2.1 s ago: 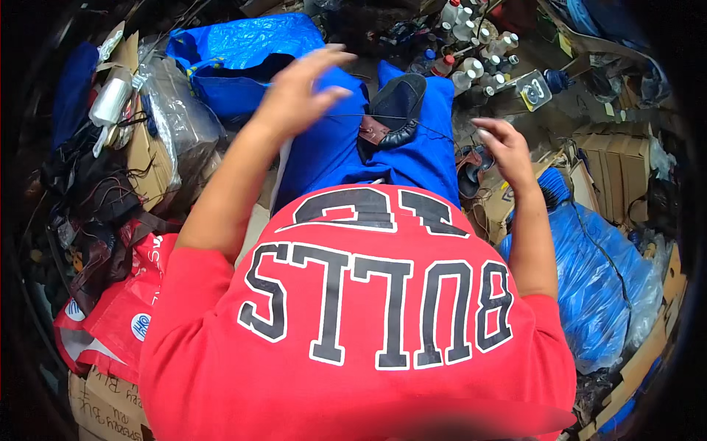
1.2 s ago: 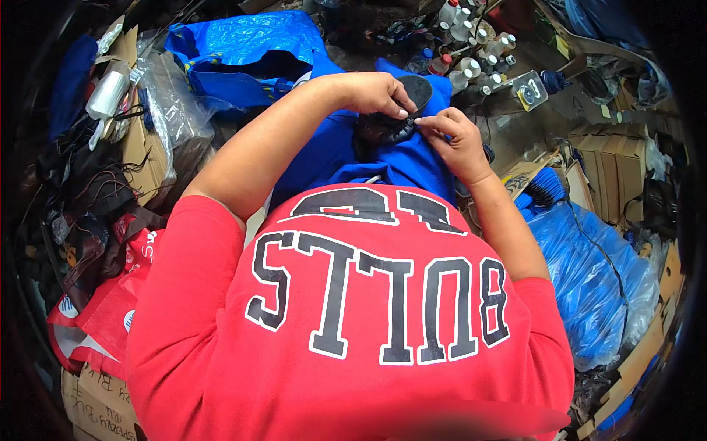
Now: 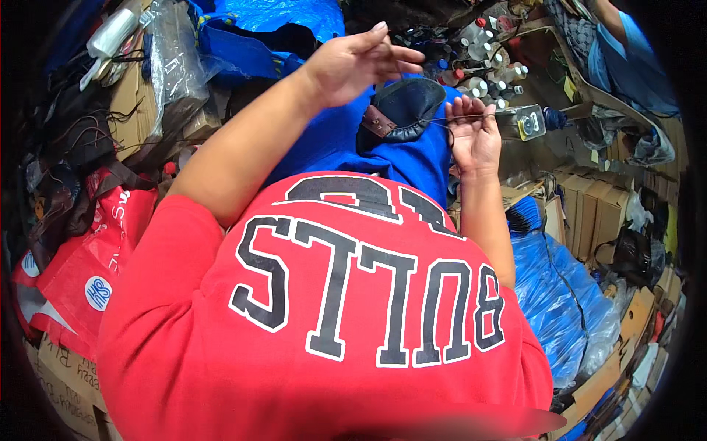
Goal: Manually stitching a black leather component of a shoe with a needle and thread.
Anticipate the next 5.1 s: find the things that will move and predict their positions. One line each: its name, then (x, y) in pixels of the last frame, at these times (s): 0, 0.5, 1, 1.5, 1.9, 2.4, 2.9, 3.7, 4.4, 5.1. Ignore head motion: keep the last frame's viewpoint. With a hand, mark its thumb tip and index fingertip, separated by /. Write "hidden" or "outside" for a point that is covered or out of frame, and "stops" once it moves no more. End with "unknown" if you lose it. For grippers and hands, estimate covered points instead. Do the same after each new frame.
black leather shoe upper: (402, 109) (402, 109) (416, 107) (416, 121) (401, 117) (402, 115) (399, 115) (399, 113) (408, 110) (409, 111)
black thread: (442, 119) (402, 76) (429, 131) (337, 84) hidden hidden hidden hidden (318, 80) (317, 82)
metal sewing needle: hidden hidden hidden hidden (437, 120) (428, 119) (428, 118) (430, 120) (424, 116) (417, 112)
left hand: (393, 26)/(397, 56) (327, 17)/(328, 25) (401, 141)/(406, 125) (430, 115)/(434, 92) (426, 107)/(432, 94) (411, 107)/(429, 105) (423, 109)/(434, 105) (416, 113)/(435, 107) (384, 104)/(400, 102) (392, 103)/(406, 103)
right hand: (495, 106)/(476, 102) (471, 177)/(478, 154) (426, 108)/(445, 116) (435, 144)/(450, 156) (447, 137)/(442, 123) (441, 130)/(435, 122) (439, 129)/(436, 120) (442, 130)/(434, 121) (429, 143)/(426, 124) (441, 129)/(431, 116)

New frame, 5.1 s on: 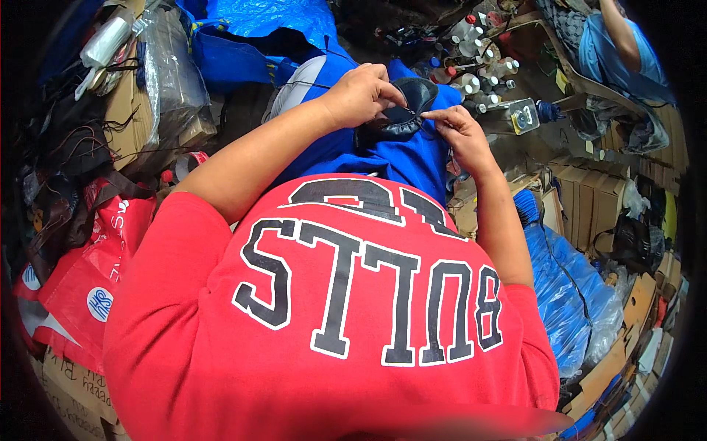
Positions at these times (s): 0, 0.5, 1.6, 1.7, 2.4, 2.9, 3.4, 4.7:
black thread: (312, 85) (313, 83) (332, 77) (334, 76) (437, 122) (415, 114) (442, 116) (356, 95)
metal sewing needle: (411, 111) (413, 113) (415, 117) (415, 116) (437, 121) hidden hidden hidden
left hand: (386, 103)/(400, 102) (390, 106)/(404, 106) (407, 117)/(409, 110) (402, 111)/(401, 105) (404, 113)/(406, 108) (383, 112)/(383, 107) (439, 68)/(433, 75) (284, 81)/(278, 91)
right hand: (436, 126)/(425, 115) (435, 126)/(424, 115) (421, 122)/(422, 117) (424, 122)/(426, 119) (462, 110)/(466, 108) (434, 122)/(432, 119) (490, 75)/(475, 71) (482, 139)/(481, 151)

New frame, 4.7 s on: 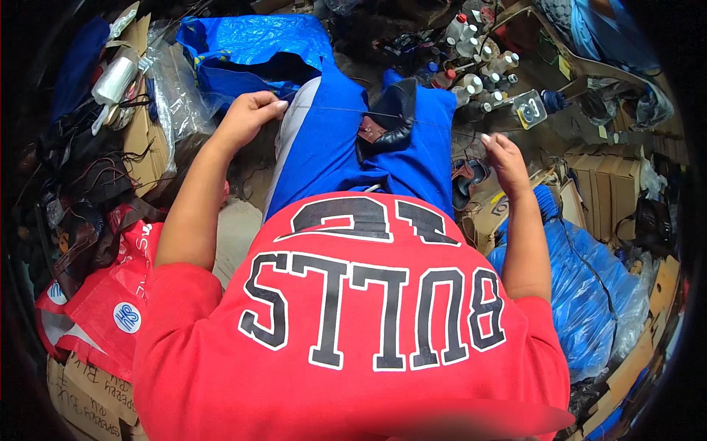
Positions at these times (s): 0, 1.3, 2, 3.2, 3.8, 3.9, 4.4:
black leather shoe upper: (390, 116) (393, 126) (397, 119) (393, 113) (406, 121) (394, 118) (405, 133)
black thread: (353, 110) hidden (409, 114) (432, 120) (425, 138) (419, 133) (342, 83)
left hand: (284, 104)/(281, 114) (404, 122)/(416, 117) (402, 105)/(406, 75) (331, 69)/(330, 71) (385, 147)/(389, 136) (348, 108)/(347, 103) (426, 124)/(423, 101)
right hand: (485, 137)/(485, 149) (428, 136)/(422, 126) (423, 128)/(420, 121) (485, 159)/(486, 143) (435, 114)/(432, 112) (473, 124)/(467, 115) (426, 139)/(433, 144)

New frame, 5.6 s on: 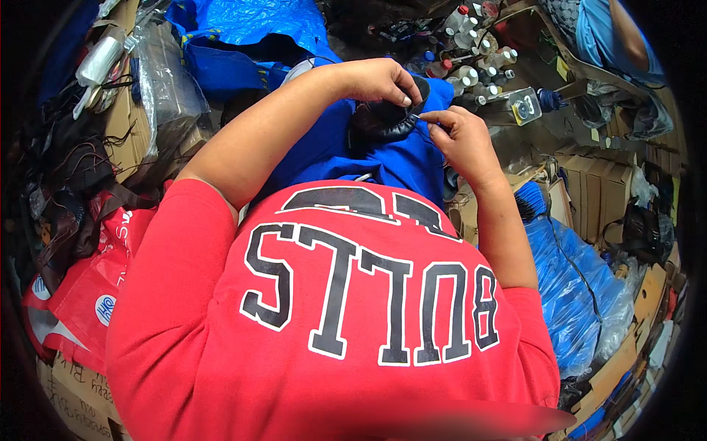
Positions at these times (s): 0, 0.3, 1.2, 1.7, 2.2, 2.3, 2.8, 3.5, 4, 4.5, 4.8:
black thread: hidden hidden (393, 97) (394, 100) (325, 61) (325, 60) (325, 60) (325, 60) (326, 60) (329, 59) (408, 111)
metal sewing needle: (415, 116) (415, 112) hidden hidden (407, 112) (407, 112) hidden hidden (411, 111) (410, 114) (432, 116)
left hand: (408, 108)/(416, 103) (413, 107)/(415, 105) (373, 91)/(396, 81) (379, 115)/(387, 110) (385, 110)/(397, 105) (385, 110)/(397, 106) unknown
right hand: (432, 128)/(426, 118) (430, 122)/(424, 113) (425, 133)/(418, 119) (416, 144)/(413, 121) (427, 133)/(418, 117) (430, 129)/(419, 115) (431, 123)/(419, 115) (430, 128)/(419, 116) (424, 126)/(418, 109) (425, 120)/(426, 116) (429, 123)/(430, 122)

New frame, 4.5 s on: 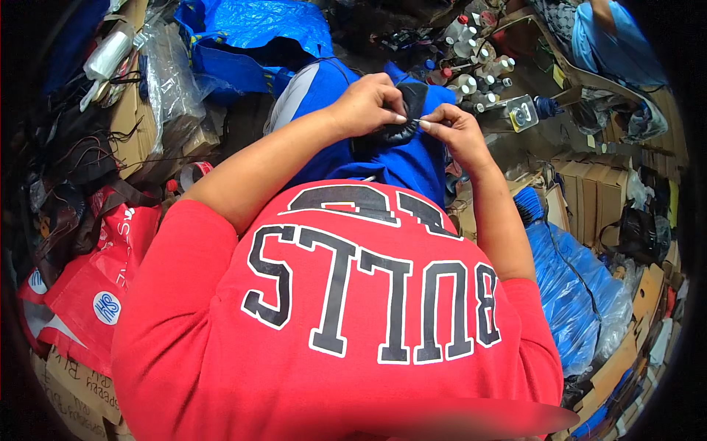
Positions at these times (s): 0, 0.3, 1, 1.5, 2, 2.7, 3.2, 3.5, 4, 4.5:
black leather shoe upper: (404, 117) (402, 118) (401, 114) (390, 114) (390, 114) (390, 114) (390, 114) (390, 114) (397, 124) (390, 123)
black thread: (337, 65) (411, 117) (417, 117) (350, 109) (352, 106) (356, 101) (379, 119) (336, 108) (429, 123) hidden
metal sewing needle: (413, 120) (433, 122) hidden hidden hidden hidden hidden hidden (433, 121) (421, 127)
left hand: (399, 119)/(395, 113) (394, 113)/(395, 108) (397, 115)/(396, 112) (301, 107)/(304, 104) (407, 129)/(398, 139) (172, 65)/(170, 47) (328, 101)/(304, 112) (241, 89)/(225, 110) (412, 123)/(422, 95) (413, 125)/(415, 114)
right hand: (427, 126)/(428, 122) (431, 129)/(431, 128) (436, 120)/(437, 114) (466, 140)/(468, 141) (413, 113)/(409, 114) (542, 186)/(548, 172) (449, 145)/(456, 160) (472, 151)/(475, 164) (446, 131)/(444, 122) (428, 136)/(427, 130)

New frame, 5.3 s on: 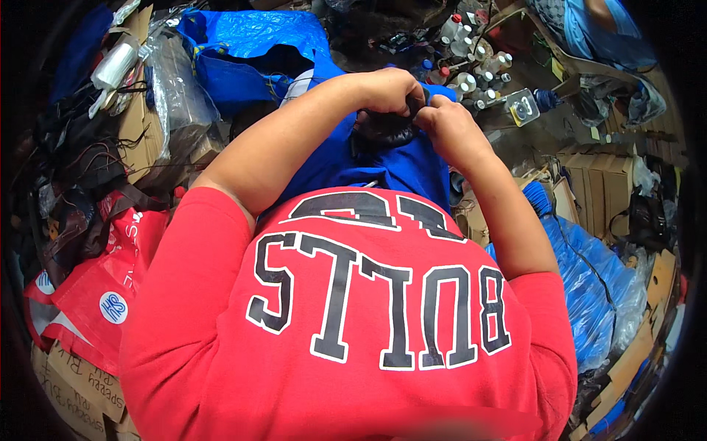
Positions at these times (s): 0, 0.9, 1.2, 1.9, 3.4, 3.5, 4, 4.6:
black leather shoe upper: (389, 125) (386, 114) (386, 114) (395, 107) (392, 114) stops
black thread: hidden (396, 107) (395, 105) (421, 119) hidden hidden hidden hidden
left hand: (402, 121)/(418, 111) (357, 45)/(354, 68) (326, 42)/(328, 60) (375, 119)/(379, 106) (408, 107)/(421, 101) (409, 107)/(422, 102) (417, 105)/(424, 102) (411, 110)/(422, 101)
right hand: (430, 126)/(420, 122) (479, 96)/(473, 120) (469, 137)/(464, 129) (452, 105)/(450, 100) (436, 123)/(429, 114) (436, 123)/(429, 114) (434, 119)/(427, 109) (426, 122)/(420, 113)

